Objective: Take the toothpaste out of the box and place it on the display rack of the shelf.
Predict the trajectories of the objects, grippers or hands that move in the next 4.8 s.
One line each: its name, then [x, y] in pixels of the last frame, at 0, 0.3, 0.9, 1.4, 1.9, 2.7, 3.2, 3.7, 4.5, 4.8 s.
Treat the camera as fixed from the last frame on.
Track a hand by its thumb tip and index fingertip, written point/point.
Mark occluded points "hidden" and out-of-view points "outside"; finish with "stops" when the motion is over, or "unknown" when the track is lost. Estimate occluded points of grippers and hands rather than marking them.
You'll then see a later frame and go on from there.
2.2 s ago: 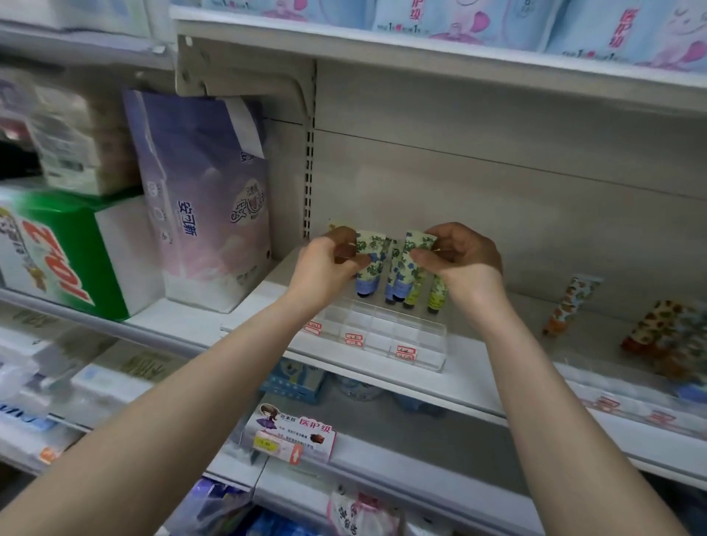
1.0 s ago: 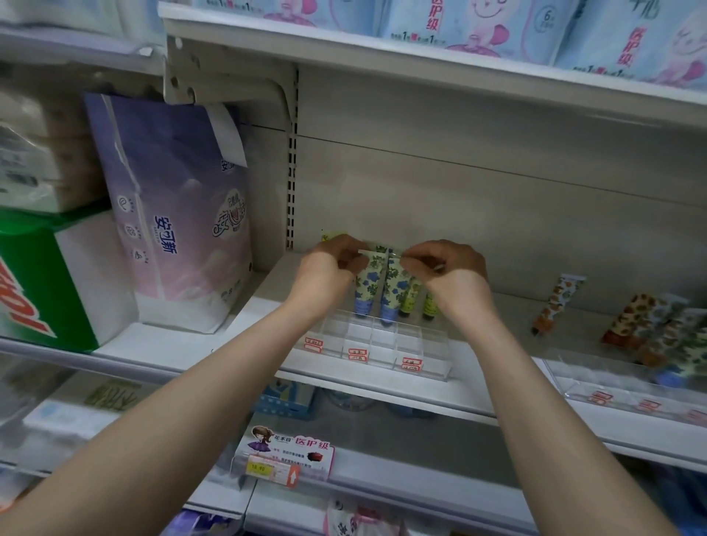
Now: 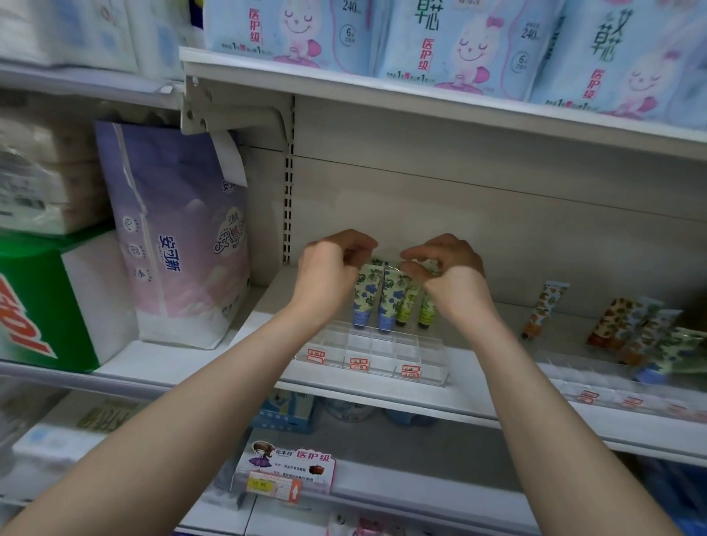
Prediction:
left hand: [362, 252]/[375, 244] [406, 261]/[422, 254] [614, 346]/[633, 341] outside outside outside outside outside outside outside
right hand: [400, 263]/[400, 256] [445, 271]/[439, 262] [648, 356]/[639, 348] outside outside outside outside outside outside outside

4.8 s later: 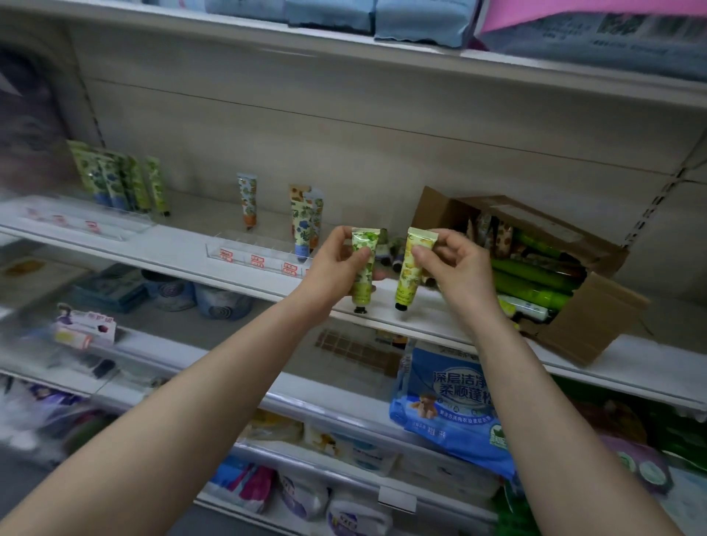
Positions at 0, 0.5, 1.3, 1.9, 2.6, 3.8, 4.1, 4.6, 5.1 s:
green floral tube: [363, 269] [238, 251] [10, 209] [10, 164] [32, 153] [51, 157] [54, 157] [69, 158] [127, 168]
yellow patterned tube: [412, 269] [278, 248] [51, 200] [40, 157] [62, 155] [94, 171] stops
left hand: [366, 248]/[365, 238] [232, 231]/[232, 223] outside outside [16, 135]/[21, 131] [38, 140]/[36, 135] [38, 137]/[41, 133] [57, 141]/[49, 131] [89, 146]/[96, 141]
right hand: [415, 248]/[416, 238] [272, 221]/[267, 214] [27, 171]/[17, 167] [18, 128]/[19, 123] [41, 130]/[45, 127] [80, 131]/[84, 139] [71, 121]/[74, 126] [58, 123]/[60, 123] [123, 136]/[121, 135]

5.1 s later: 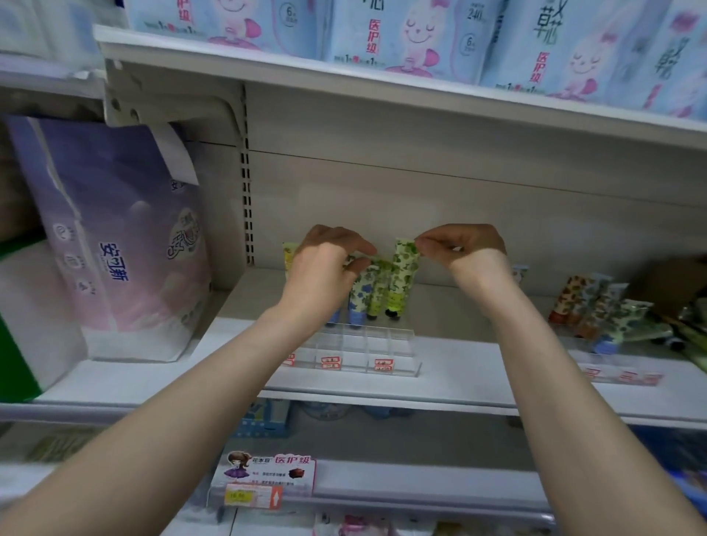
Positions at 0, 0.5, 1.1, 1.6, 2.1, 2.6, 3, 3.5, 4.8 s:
green floral tube: [402, 277] [384, 287] stops
left hand: [365, 258]/[372, 250] [358, 263]/[361, 259] [351, 268]/[359, 262] [353, 272]/[358, 263] [367, 260]/[373, 253] [463, 290]/[463, 277] [652, 366]/[663, 349] outside outside
right hand: [419, 242]/[416, 242] [400, 256]/[398, 251] [393, 270]/[391, 266] [392, 269]/[389, 263] [402, 260]/[398, 251] [493, 296]/[486, 279] [679, 371]/[666, 347] outside outside

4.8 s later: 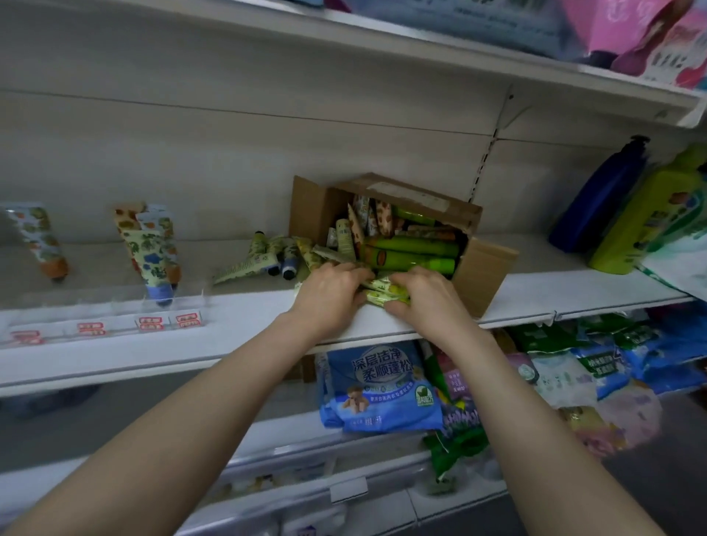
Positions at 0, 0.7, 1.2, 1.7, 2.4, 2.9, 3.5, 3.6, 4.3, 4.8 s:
yellow patterned tube: [381, 298] [369, 318] [345, 302] [323, 271] [186, 296] outside outside outside outside outside
yellow patterned tube: [387, 287] [354, 290] [365, 263] [361, 239] [236, 263] [4, 292] outside outside outside outside
left hand: [367, 288]/[373, 269] [343, 302]/[350, 292] [328, 307]/[320, 286] [316, 266]/[304, 255] [176, 274]/[166, 262] outside outside outside outside outside
right hand: [386, 301]/[388, 275] [367, 299]/[361, 289] [368, 280]/[369, 253] [351, 244]/[354, 251] [226, 242]/[216, 247] outside outside outside outside outside

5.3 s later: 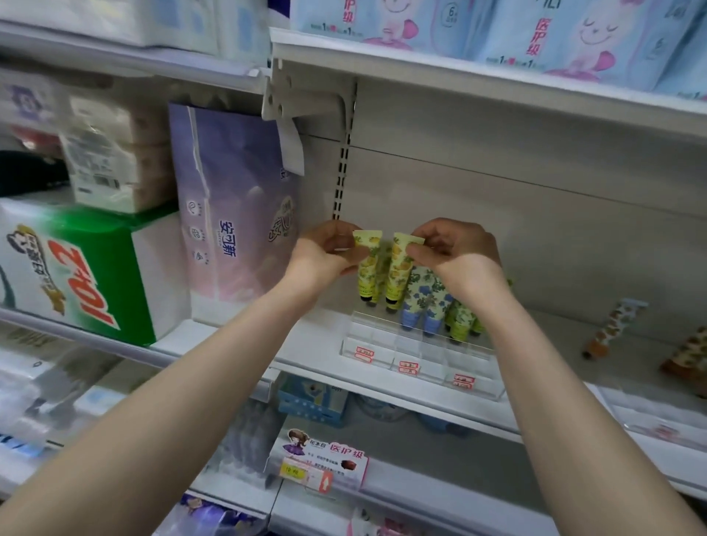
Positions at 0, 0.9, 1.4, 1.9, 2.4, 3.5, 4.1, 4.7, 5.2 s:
yellow patterned tube: [368, 265] [373, 267] [374, 277] [373, 281] stops
yellow patterned tube: [400, 271] [393, 285] [393, 288] stops
left hand: [365, 252]/[358, 235] [372, 254]/[368, 240] [374, 266]/[371, 250] [374, 268]/[373, 252] [369, 264]/[365, 255] [377, 221]/[385, 216] [564, 287]/[581, 288] outside outside
right hand: [406, 246]/[408, 237] [400, 249]/[400, 250] [399, 251]/[398, 253] [405, 251]/[398, 250] [409, 257]/[401, 255] [424, 233]/[416, 233] [590, 311]/[578, 301] outside outside

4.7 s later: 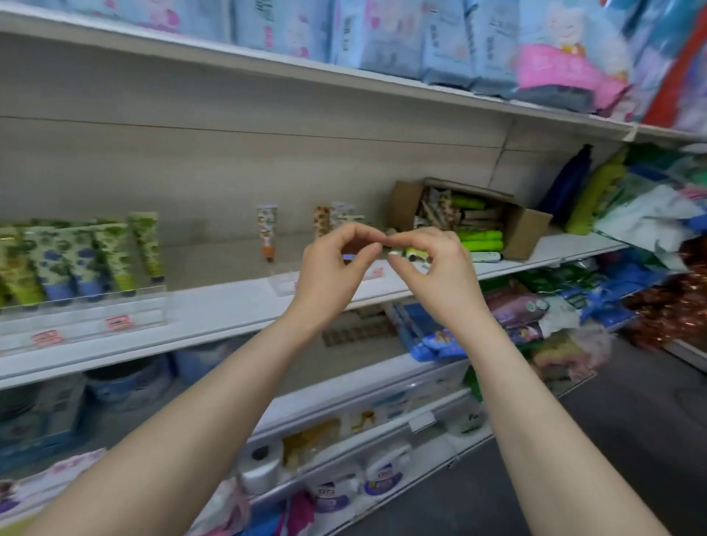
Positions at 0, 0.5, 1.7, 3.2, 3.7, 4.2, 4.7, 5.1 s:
yellow patterned tube: hidden hidden [420, 235] [416, 228] [379, 234] [243, 272] [97, 315] [17, 271]
blue floral tube: [439, 261] [439, 261] [438, 258] [438, 227] [400, 229] [288, 257] [175, 279] [115, 251]
left hand: [376, 247]/[386, 242] [445, 242]/[453, 236] [420, 245]/[420, 232] [423, 234]/[418, 231] [386, 245]/[380, 236] [258, 289]/[244, 278] [116, 330]/[98, 316] [44, 287]/[18, 275]
right hand: [392, 257]/[385, 241] [470, 255]/[465, 242] [451, 255]/[429, 248] [431, 218]/[426, 213] [395, 218]/[388, 216] [277, 246]/[273, 238] [164, 265]/[161, 244] [103, 226]/[104, 213]

